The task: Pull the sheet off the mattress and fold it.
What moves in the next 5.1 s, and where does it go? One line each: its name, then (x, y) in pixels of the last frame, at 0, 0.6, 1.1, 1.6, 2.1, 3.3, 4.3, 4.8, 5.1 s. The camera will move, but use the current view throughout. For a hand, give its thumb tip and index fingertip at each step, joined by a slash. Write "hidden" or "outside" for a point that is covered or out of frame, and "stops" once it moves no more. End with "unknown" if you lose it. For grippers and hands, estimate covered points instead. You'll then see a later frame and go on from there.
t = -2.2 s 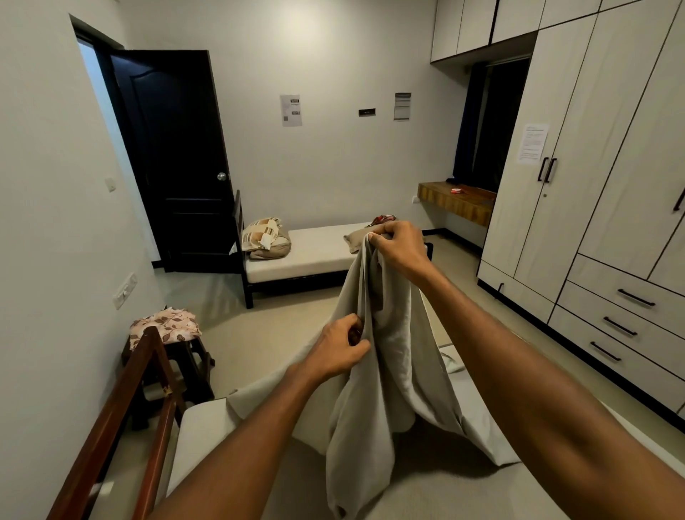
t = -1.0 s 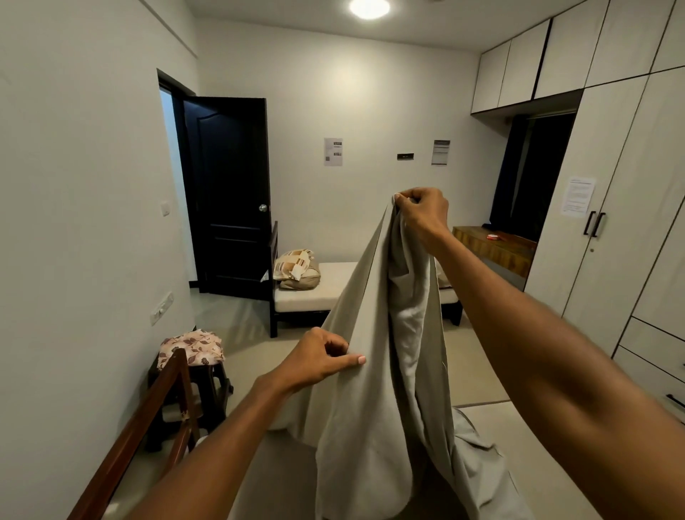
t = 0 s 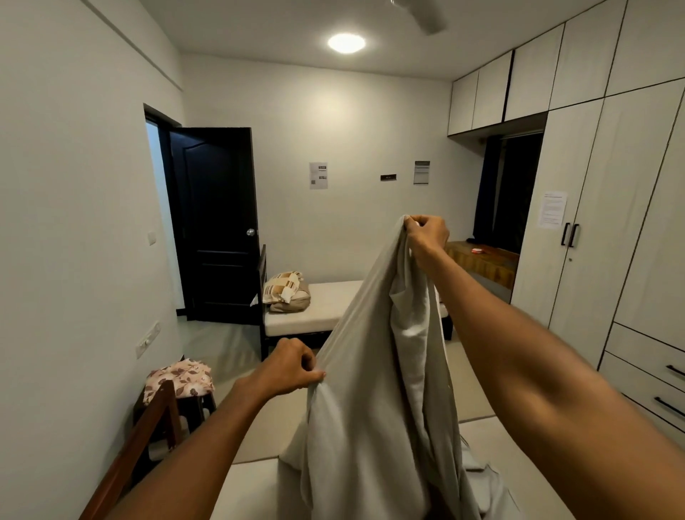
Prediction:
light grey bed sheet: (380, 397) (396, 388) (385, 395) (384, 401) (390, 399) (390, 411) (391, 407) stops
left hand: (324, 375)/(311, 379) (320, 420)/(321, 422) (301, 415)/(297, 419) (288, 423)/(281, 429) (277, 442)/(269, 450) (259, 492)/(242, 495) (213, 481)/(222, 483) (201, 473)/(211, 476) (204, 475)/(213, 465)
right hand: (410, 217)/(409, 220) (418, 195)/(417, 198) (427, 208)/(428, 209) (436, 210)/(439, 211) (440, 207)/(442, 208) (444, 217)/(444, 217) (459, 220)/(461, 220) (463, 221)/(464, 221) (468, 221)/(469, 223)

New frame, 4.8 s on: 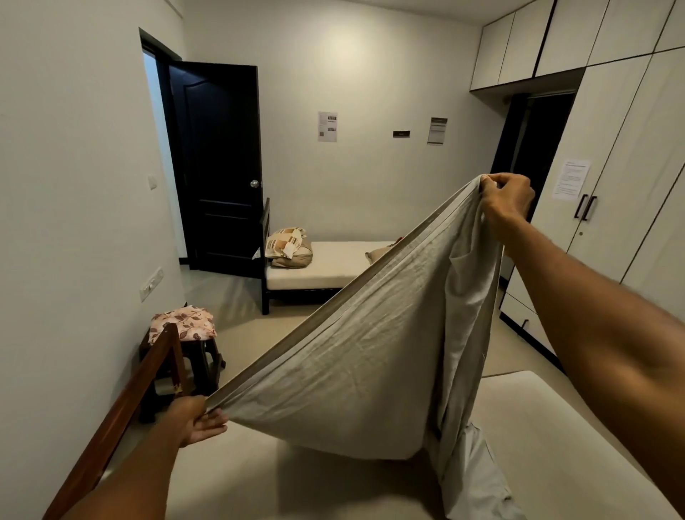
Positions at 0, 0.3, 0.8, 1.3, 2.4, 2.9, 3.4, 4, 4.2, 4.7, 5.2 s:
light grey bed sheet: (391, 359) (390, 357) (387, 355) (377, 345) (376, 401) (389, 421) (379, 398) (381, 381) (381, 396) (361, 438) (346, 457)
left hand: (205, 408)/(214, 411) (208, 410)/(217, 402) (213, 380)/(217, 378) (185, 358)/(184, 360) (220, 367)/(217, 363) (241, 422)/(255, 432) (199, 426)/(202, 430) (233, 344)/(234, 342) (275, 323)/(283, 320) (318, 329)/(331, 331) (337, 357)/(338, 348)
right hand: (487, 176)/(487, 177) (493, 178)/(492, 180) (501, 180)/(501, 181) (487, 181)/(487, 184) (469, 267)/(474, 267) (446, 253)/(447, 258) (477, 247)/(475, 249) (430, 226)/(424, 227) (394, 249)/(386, 255) (350, 337)/(337, 348) (345, 365)/(337, 360)

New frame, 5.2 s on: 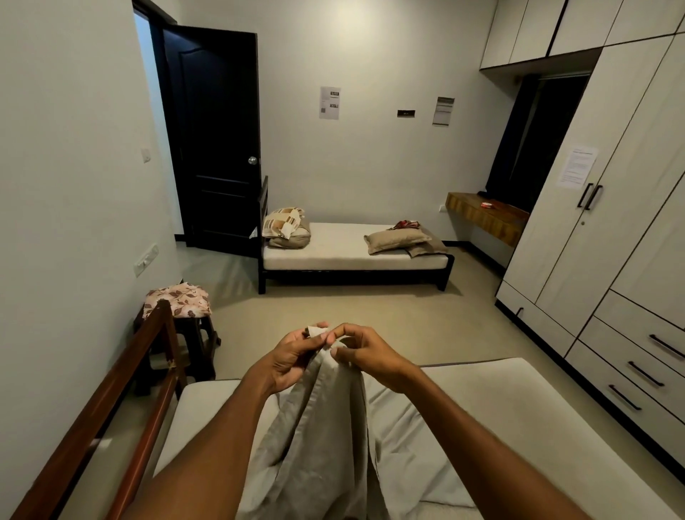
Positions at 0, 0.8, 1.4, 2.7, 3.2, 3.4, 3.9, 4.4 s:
light grey bed sheet: (332, 440) (331, 447) (328, 453) (366, 383) (371, 378) (374, 377) (379, 377) (376, 385)
left hand: (326, 340)/(329, 331) (327, 366)/(332, 348) (321, 377)/(331, 352) (272, 397)/(269, 403) (284, 383)/(269, 369) (262, 392)/(263, 389) (259, 371)/(249, 352) (358, 332)/(355, 304)
right hand: (335, 349)/(326, 343) (332, 356)/(332, 352) (327, 360)/(329, 353) (405, 222)/(405, 220) (420, 216)/(420, 213) (428, 213)/(429, 209) (437, 217)/(436, 214) (414, 222)/(412, 220)

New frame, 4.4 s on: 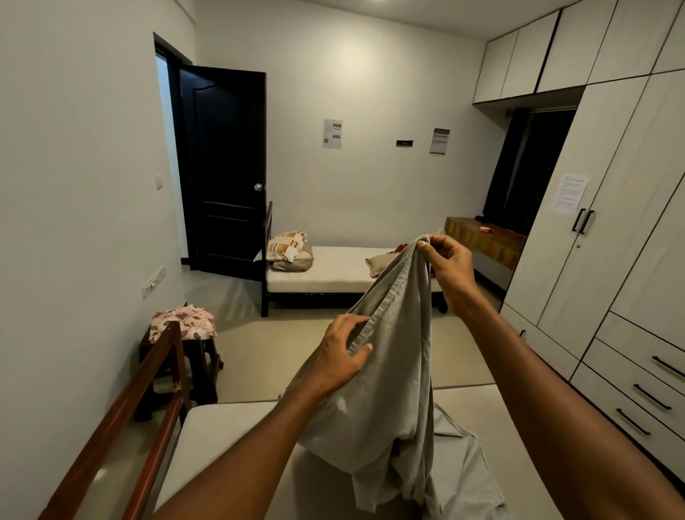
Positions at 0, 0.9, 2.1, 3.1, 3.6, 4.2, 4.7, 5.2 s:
light grey bed sheet: (391, 397) (390, 414) (398, 398) (375, 355) (358, 314) (352, 317) (367, 349) (370, 369)
left hand: (372, 346)/(369, 320) (406, 305)/(402, 290) (321, 463)/(312, 427) (245, 290)/(233, 288) (217, 216)/(202, 207) (230, 220)/(223, 211) (256, 237)/(244, 221) (250, 237)/(249, 238)
right hand: (422, 244)/(420, 242) (417, 268)/(413, 262) (453, 241)/(456, 238) (480, 249)/(485, 248) (478, 212)/(481, 214) (495, 207)/(496, 210) (507, 235)/(508, 233) (479, 291)/(477, 291)

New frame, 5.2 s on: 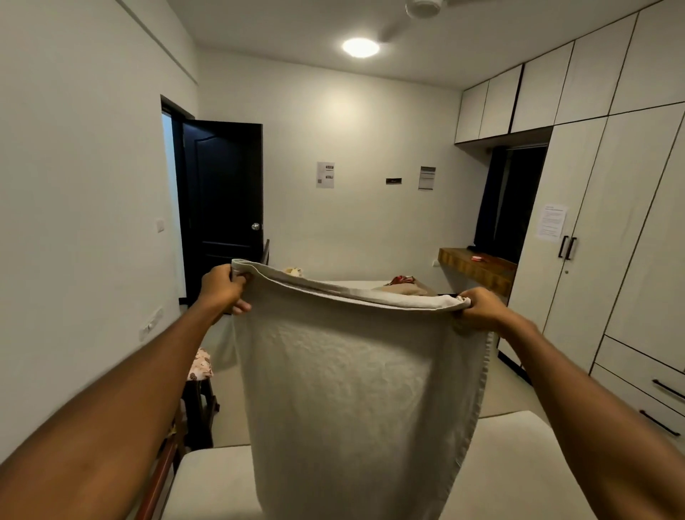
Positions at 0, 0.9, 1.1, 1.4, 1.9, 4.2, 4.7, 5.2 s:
light grey bed sheet: (359, 397) (347, 374) (350, 373) (353, 349) (352, 345) hidden hidden (337, 370)
left hand: (245, 276)/(244, 276) (243, 252)/(249, 237) (260, 267)/(265, 252) (259, 230)/(257, 226) (259, 191)/(264, 187) unknown
right hand: (457, 318)/(455, 317) (431, 283)/(432, 277) (451, 286)/(453, 284) (459, 237)/(457, 234) (466, 218)/(464, 216) unknown

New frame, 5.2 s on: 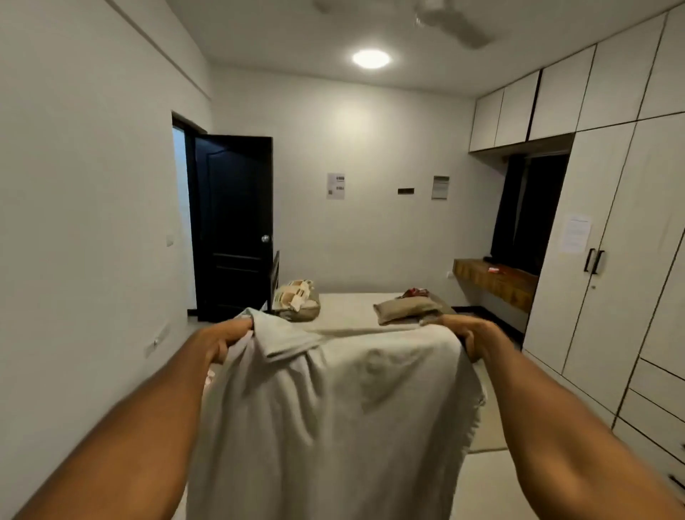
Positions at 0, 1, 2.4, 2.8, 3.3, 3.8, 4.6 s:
light grey bed sheet: (337, 423) (353, 373) (324, 430) (317, 453) (312, 446) (318, 453) (326, 439)
left hand: (267, 329)/(267, 347) (278, 304)/(273, 305) (245, 301)/(227, 298) (246, 351)/(235, 351) (246, 310)/(227, 312) (245, 348)/(219, 351) (268, 343)/(253, 337)
right hand: (413, 326)/(426, 337) (435, 293)/(446, 307) (424, 308)/(433, 309) (406, 356)/(419, 364) (416, 326)/(419, 332) (421, 356)/(439, 365) (411, 343)/(417, 343)

